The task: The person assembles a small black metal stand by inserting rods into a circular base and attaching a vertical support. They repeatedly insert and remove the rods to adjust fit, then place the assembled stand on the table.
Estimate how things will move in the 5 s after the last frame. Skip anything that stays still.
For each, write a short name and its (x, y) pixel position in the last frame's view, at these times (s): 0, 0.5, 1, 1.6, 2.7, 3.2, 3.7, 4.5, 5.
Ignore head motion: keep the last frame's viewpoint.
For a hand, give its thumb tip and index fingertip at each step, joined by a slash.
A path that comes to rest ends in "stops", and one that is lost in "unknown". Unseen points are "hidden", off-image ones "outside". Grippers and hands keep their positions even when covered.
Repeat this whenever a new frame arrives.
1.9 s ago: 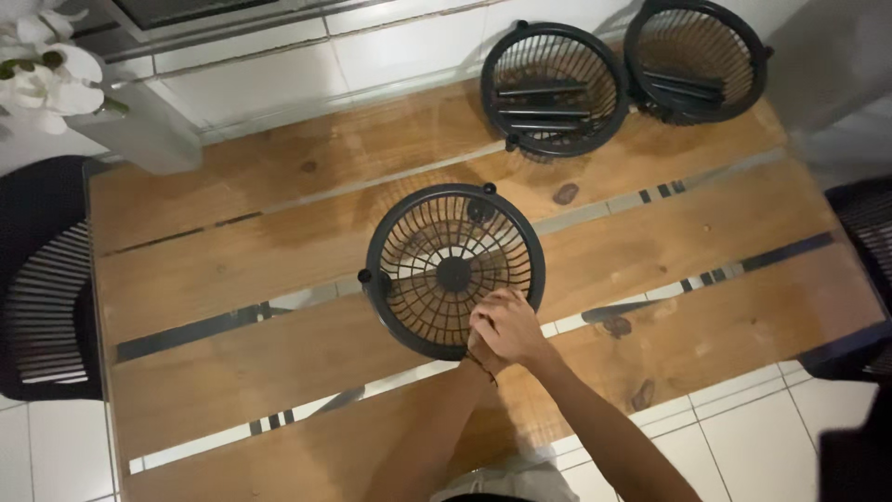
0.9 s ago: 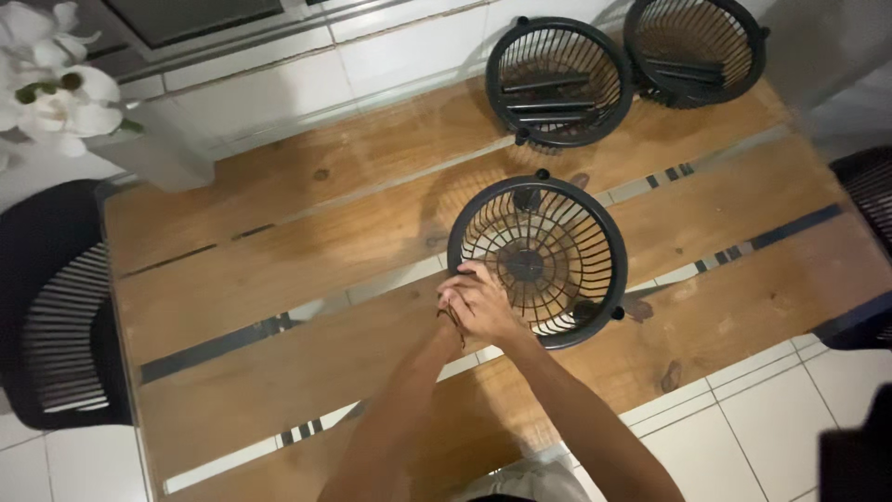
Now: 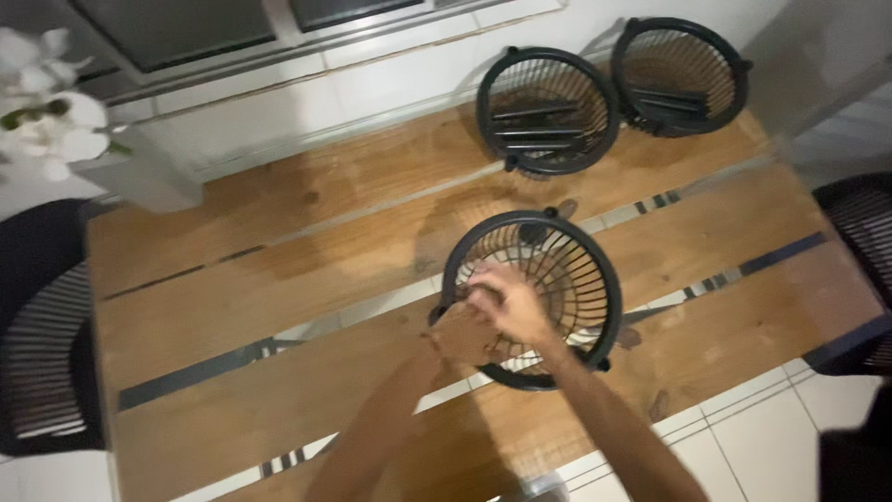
round black basket base with feet: (531, 298) (519, 311) (523, 316) (532, 307) (537, 308) (522, 301) (496, 292) (493, 290) (499, 281)
left hand: (502, 347)/(503, 320) (540, 255)/(534, 197) (536, 251)/(526, 213) (476, 359)/(472, 252) (473, 351)/(476, 243) (466, 339)/(459, 302) (502, 371)/(482, 339) (539, 243)/(532, 211) (530, 249)/(523, 221)
right hand: (473, 298)/(473, 281) (528, 255)/(533, 209) (536, 242)/(533, 210) (592, 372)/(578, 265) (606, 373)/(597, 275) (571, 367)/(610, 292) (532, 363)/(564, 315) (574, 169)/(567, 156) (547, 168)/(545, 150)

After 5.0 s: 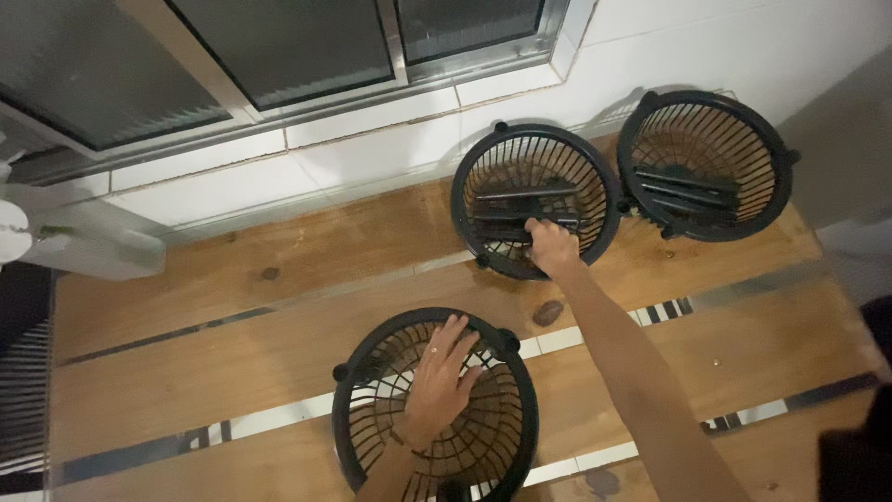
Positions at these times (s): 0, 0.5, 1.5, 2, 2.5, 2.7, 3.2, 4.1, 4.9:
round black basket base with feet: (435, 410) (432, 419) (415, 482) (415, 499) (416, 495) (415, 495) outside outside outside
black tube rod: (527, 233) (523, 235) outside outside outside outside outside outside outside
left hand: (479, 370)/(474, 336) (374, 391)/(357, 357) (402, 483)/(378, 439) (383, 501)/(387, 462) outside/(386, 474) outside/(389, 478) outside/(389, 493) outside/(387, 498) outside
right hand: (530, 249)/(530, 228) (528, 251)/(530, 230) outside/(555, 440) outside outside outside outside outside outside

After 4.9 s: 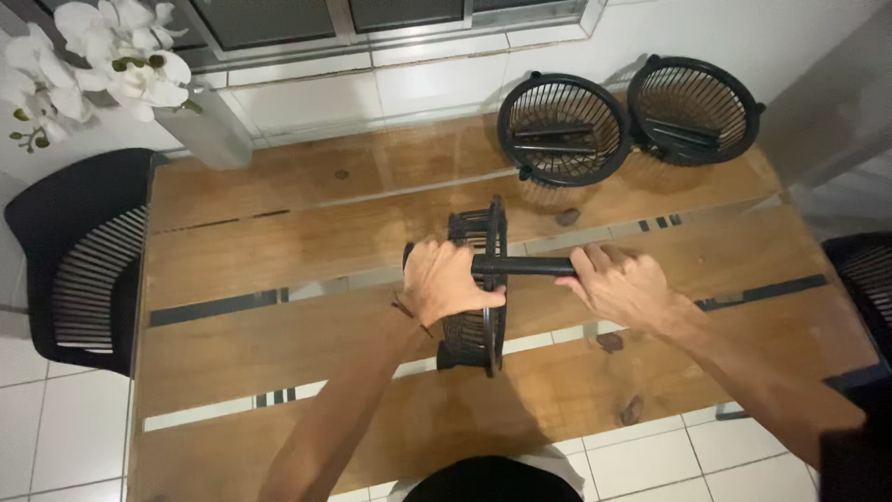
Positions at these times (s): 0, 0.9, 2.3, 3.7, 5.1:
round black basket base with feet: (478, 287) (473, 277) (456, 260) (454, 255) (516, 320)
black tube rod: (557, 266) (517, 232) (365, 252) stops
black tube rod: (555, 149) (555, 149) (555, 149) (566, 138) (620, 307)
left hand: (497, 296)/(459, 275) (458, 256)/(440, 237) (504, 307)/(509, 278) (530, 203)/(524, 169) (548, 322)/(546, 293)
right hand: (560, 280)/(590, 265) (517, 257)/(522, 228) (517, 326)/(520, 284) (572, 177)/(576, 158) (582, 339)/(598, 339)

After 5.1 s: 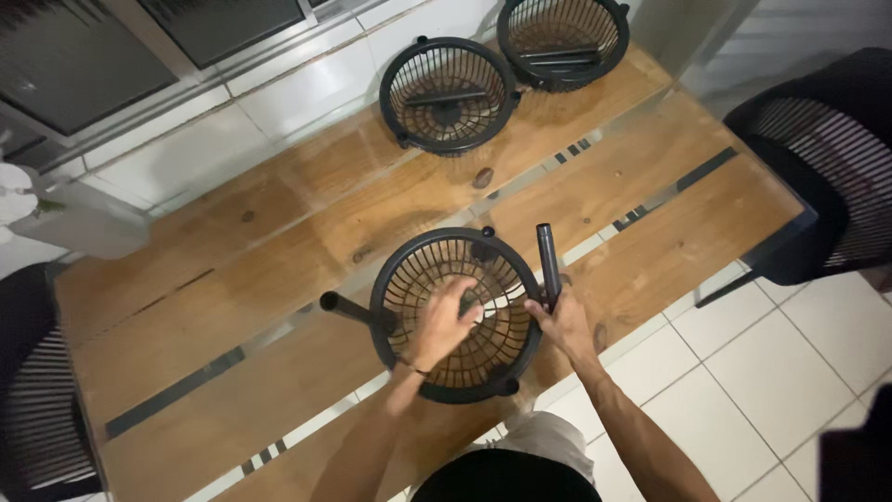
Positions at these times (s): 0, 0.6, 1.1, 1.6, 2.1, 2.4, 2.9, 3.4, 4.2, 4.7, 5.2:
round black basket base with feet: (457, 314) (456, 297) (438, 289) (427, 299) (423, 309) (424, 310) (421, 308) (421, 312) (415, 309) (421, 307) (426, 299)
black tube rod: (351, 310) (434, 431) (462, 419) (516, 382) (520, 375) (525, 372) (513, 371) (512, 377) (512, 369) (507, 373) (501, 374)
black tube rod: (549, 268) (543, 209) (494, 198) (477, 300) (480, 316) (491, 309) (523, 278) (514, 281) (512, 267) (515, 278) (520, 281)
left hand: (484, 307)/(475, 279) (413, 277)/(402, 206) (411, 259)/(395, 216) (414, 283)/(389, 249) (419, 298)/(386, 267) (424, 300)/(394, 275) (440, 304)/(415, 274) (451, 304)/(413, 274) (461, 298)/(416, 274) (442, 300)/(422, 274) (447, 297)/(430, 276)
right hand: (531, 306)/(548, 300) (521, 253)/(531, 240) (486, 220)/(491, 204) (488, 310)/(476, 272) (505, 329)/(461, 273) (507, 316)/(465, 274) (513, 297)/(442, 281) (530, 288)/(495, 259) (522, 287)/(489, 254) (501, 289)/(514, 270) (494, 294)/(528, 289)

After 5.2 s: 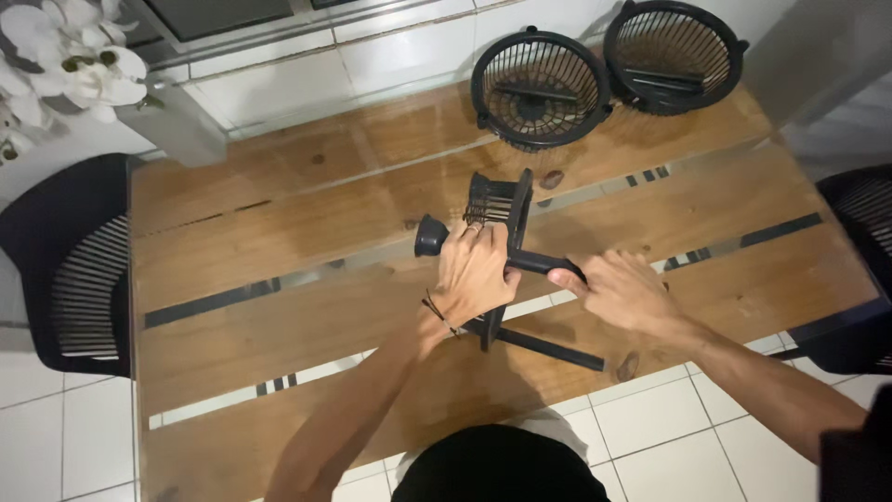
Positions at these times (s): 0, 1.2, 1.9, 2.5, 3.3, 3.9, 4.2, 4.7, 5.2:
round black basket base with feet: (495, 261) (448, 245) (469, 254) (478, 203) (478, 203) (464, 251) (463, 261) (484, 282) (481, 280)
black tube rod: (551, 349) (493, 331) (523, 332) hidden hidden (508, 321) (499, 343) (569, 369) (566, 367)
black tube rod: (581, 272) (517, 211) (526, 215) (515, 213) (515, 213) (515, 213) (526, 224) (564, 221) (563, 217)
black tube rod: (537, 92) (537, 92) (537, 92) (537, 92) (553, 115) (559, 259) (564, 277) (575, 284) (581, 290)
left hand: (505, 270)/(494, 246) (462, 292)/(452, 242) (567, 347)/(574, 299) (560, 179)/(546, 143) (565, 171)/(554, 134) (523, 236)/(514, 198) (514, 263)/(493, 217) (507, 268)/(482, 244) (503, 267)/(480, 245)
right hand: (552, 278)/(583, 285) (484, 344)/(485, 319) (529, 321)/(532, 296) (565, 141)/(562, 115) (574, 135)/(572, 112) (556, 293)/(565, 266) (560, 307)/(571, 273) (575, 303)/(591, 244) (589, 313)/(575, 249)

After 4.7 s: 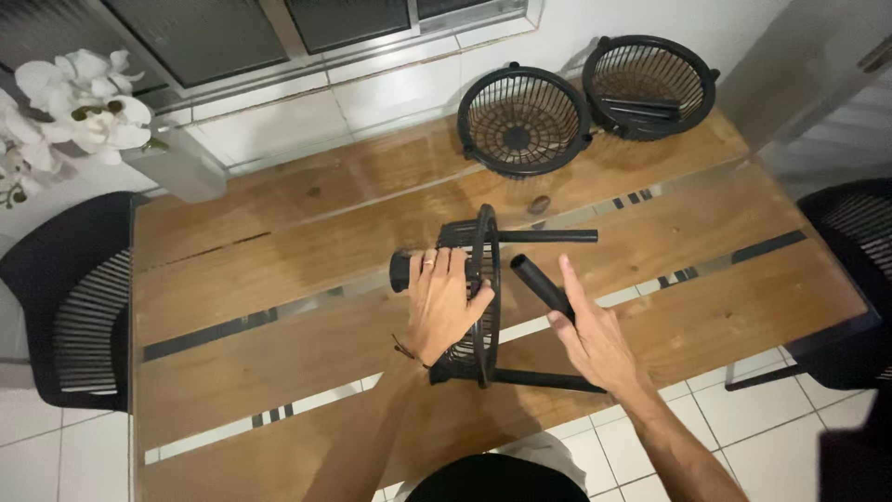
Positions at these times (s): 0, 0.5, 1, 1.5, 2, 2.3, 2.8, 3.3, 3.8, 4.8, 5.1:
round black basket base with feet: (468, 297) (465, 295) (469, 296) (475, 295) (474, 295) (474, 295) (476, 294) (480, 291) (473, 289) (443, 284) (436, 286)
black tube rod: (549, 379) (546, 377) (545, 380) (549, 380) (541, 382) (541, 382) (542, 376) (540, 370) (542, 379) (358, 272) (342, 285)
black tube rod: (548, 236) (546, 232) (549, 234) (556, 234) (555, 237) (553, 236) (550, 236) (557, 236) (538, 232) (480, 173) (460, 177)
black tube rod: (552, 296) (556, 301) (578, 287) (576, 287) (573, 285) (571, 284) (573, 277) (574, 276) (561, 270) (528, 325) (504, 322)
left hand: (488, 283)/(464, 261) (484, 282)/(462, 261) (490, 287)/(466, 263) (496, 290)/(469, 256) (498, 295)/(478, 261) (499, 292)/(481, 265) (505, 288)/(485, 263) (510, 288)/(491, 265) (494, 280)/(474, 250) (376, 288)/(362, 282) (370, 298)/(361, 297)
right hand: (554, 315)/(567, 257) (568, 324)/(550, 262) (561, 302)/(500, 272) (566, 301)/(554, 273) (558, 302)/(546, 267) (555, 296)/(543, 264) (552, 290)/(581, 283) (550, 291)/(583, 282) (534, 286)/(552, 255) (535, 323)/(557, 299) (497, 334)/(511, 306)

